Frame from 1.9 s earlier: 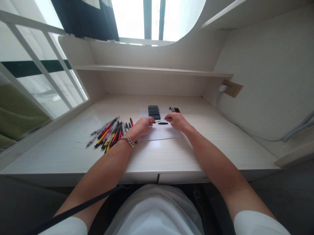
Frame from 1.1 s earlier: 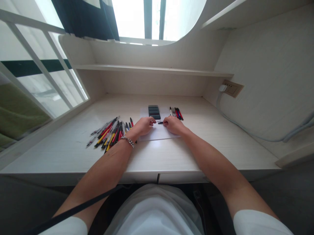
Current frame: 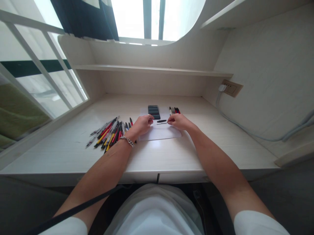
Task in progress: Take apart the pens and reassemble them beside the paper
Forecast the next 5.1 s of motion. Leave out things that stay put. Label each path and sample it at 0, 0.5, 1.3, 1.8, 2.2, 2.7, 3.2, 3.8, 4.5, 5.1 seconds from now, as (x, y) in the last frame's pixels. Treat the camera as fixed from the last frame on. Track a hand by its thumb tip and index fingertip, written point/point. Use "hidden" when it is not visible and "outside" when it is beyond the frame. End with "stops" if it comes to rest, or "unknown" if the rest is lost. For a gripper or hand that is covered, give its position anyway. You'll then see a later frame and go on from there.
red pen barrel: (152, 122) (151, 121) (157, 124) (157, 122) (157, 122) (153, 122) (155, 122) (159, 122) (161, 130) (161, 131)
left hand: (152, 122)/(154, 120) (154, 122)/(156, 122) (157, 122)/(157, 124) (158, 122)/(157, 122) (158, 122)/(157, 122) (157, 122)/(157, 122) (157, 123)/(158, 123) (158, 123)/(159, 122) (157, 133)/(159, 131) (158, 129)/(156, 130)
right hand: (169, 123)/(168, 124) (164, 121)/(163, 122) (156, 123)/(155, 124) (157, 122)/(157, 122) (157, 123)/(157, 123) (165, 127)/(162, 127) (165, 127)/(163, 128) (160, 122)/(160, 122) (168, 131)/(167, 130) (168, 131)/(168, 130)

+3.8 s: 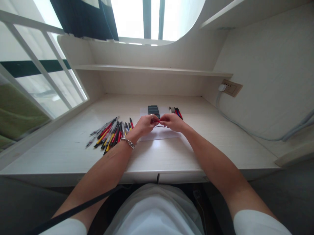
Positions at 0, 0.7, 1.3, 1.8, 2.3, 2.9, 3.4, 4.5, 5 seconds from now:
red pen barrel: (159, 122) (161, 130) (161, 131) (161, 131) (161, 131) (159, 122) (157, 118) stops
left hand: (158, 123)/(159, 122) (157, 133)/(159, 131) (158, 129)/(156, 130) (153, 124)/(153, 125) (155, 124)/(155, 126) (161, 124)/(160, 127) (158, 120)/(157, 124) stops
right hand: (160, 122)/(160, 122) (168, 131)/(167, 130) (168, 131)/(168, 130) (170, 126)/(170, 127) (167, 133)/(167, 130) (162, 121)/(161, 120) (163, 122)/(163, 122) (164, 127)/(163, 129) (165, 120)/(164, 121)

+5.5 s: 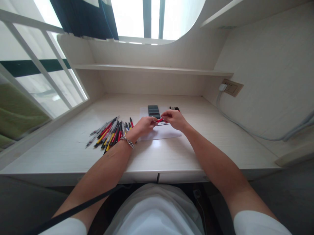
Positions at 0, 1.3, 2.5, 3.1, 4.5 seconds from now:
red pen barrel: (159, 121) (159, 121) (157, 117) (157, 117) (153, 117)
thin ink refill: (162, 125) (162, 125) (162, 125) (160, 126) (164, 116)
left hand: (157, 124)/(158, 125) (157, 124)/(159, 125) (157, 120)/(157, 121) (157, 121)/(157, 121) (151, 119)/(156, 116)
right hand: (162, 117)/(161, 117) (162, 118)/(162, 120) (163, 125)/(163, 123) (164, 125)/(163, 126) (171, 116)/(166, 117)

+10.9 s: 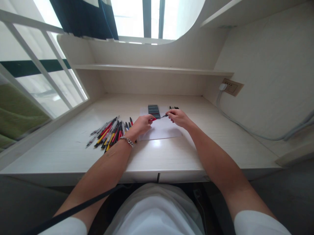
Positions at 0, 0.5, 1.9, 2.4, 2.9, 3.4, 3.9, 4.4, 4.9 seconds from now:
black pen grip section: (166, 115) (167, 115) (168, 116) (167, 116) (167, 116) (163, 120) stops
right hand: (168, 114)/(165, 116) (165, 115)/(166, 115) (166, 116)/(166, 115) (167, 115)/(167, 115) (168, 115)/(167, 115) (161, 121)/(162, 118) (162, 120)/(163, 119) (161, 116)/(163, 121) (162, 117)/(165, 124)

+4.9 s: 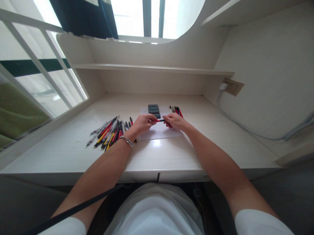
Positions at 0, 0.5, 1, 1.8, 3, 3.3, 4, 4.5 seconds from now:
red pen barrel: (156, 121) (156, 121) (156, 121) (155, 120) (165, 113) (181, 108) (177, 111) (167, 115)
black pen grip section: (162, 120) (162, 121) (161, 121) (161, 120) (173, 121) (177, 121) (168, 121) (156, 120)
left hand: (156, 123)/(158, 121) (156, 123)/(158, 122) (156, 123)/(158, 122) (156, 122)/(157, 120) (158, 115)/(156, 113) (155, 117)/(154, 117) (145, 122)/(151, 118) (146, 125)/(150, 120)
right hand: (162, 117)/(165, 124) (162, 118)/(165, 124) (163, 119)/(164, 124) (161, 120)/(163, 123) (161, 116)/(163, 119) (185, 93)/(179, 110) (179, 99)/(171, 112) (157, 115)/(159, 118)

